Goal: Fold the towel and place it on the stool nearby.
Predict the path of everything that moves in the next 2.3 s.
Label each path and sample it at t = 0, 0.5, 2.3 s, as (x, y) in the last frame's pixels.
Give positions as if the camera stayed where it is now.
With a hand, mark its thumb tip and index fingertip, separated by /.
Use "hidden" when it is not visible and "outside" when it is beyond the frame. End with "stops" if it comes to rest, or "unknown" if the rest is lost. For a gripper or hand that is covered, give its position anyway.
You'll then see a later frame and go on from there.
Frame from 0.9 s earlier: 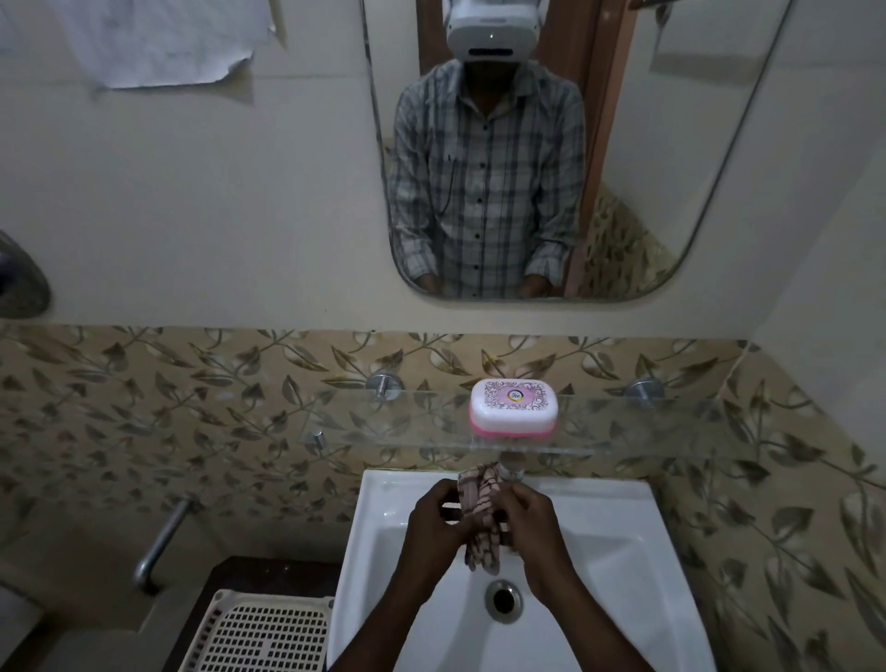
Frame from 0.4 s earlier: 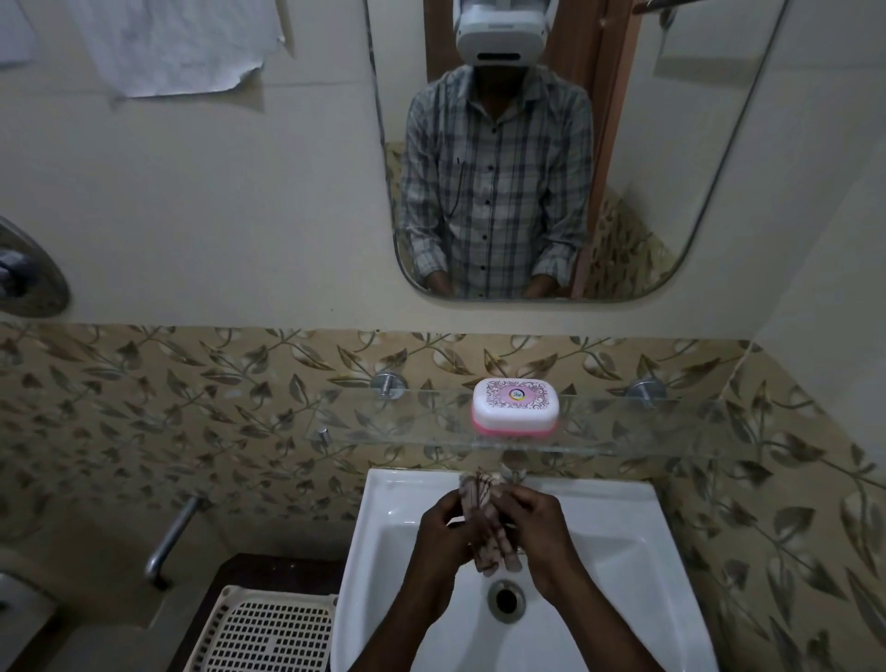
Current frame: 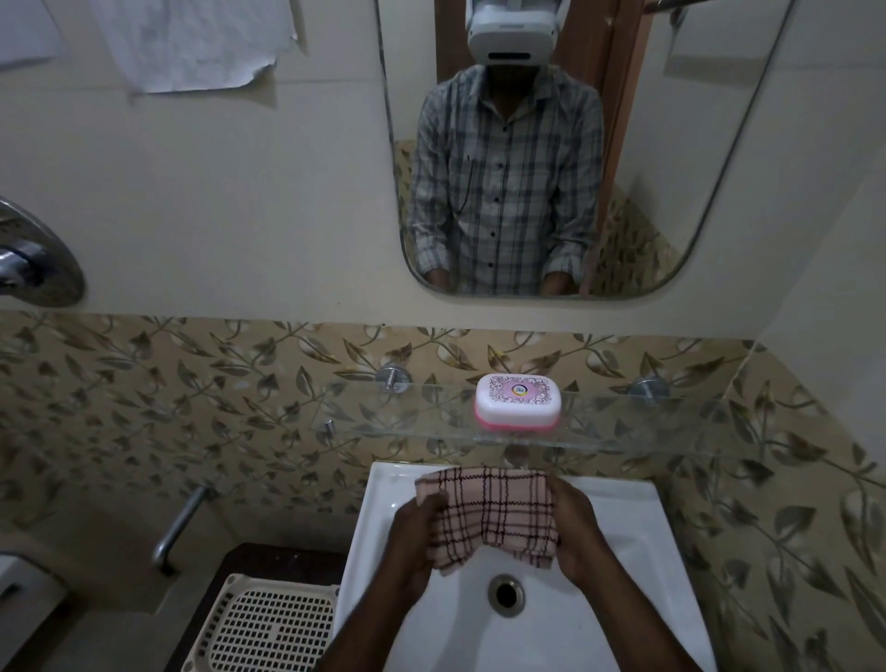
pink plaid towel: (489, 510) (486, 528) (272, 618)
left hand: (447, 502)/(462, 502) (426, 510)/(444, 518) (225, 607)/(229, 598)
right hand: (539, 476)/(517, 483) (533, 502)/(525, 500) (306, 616)/(326, 597)

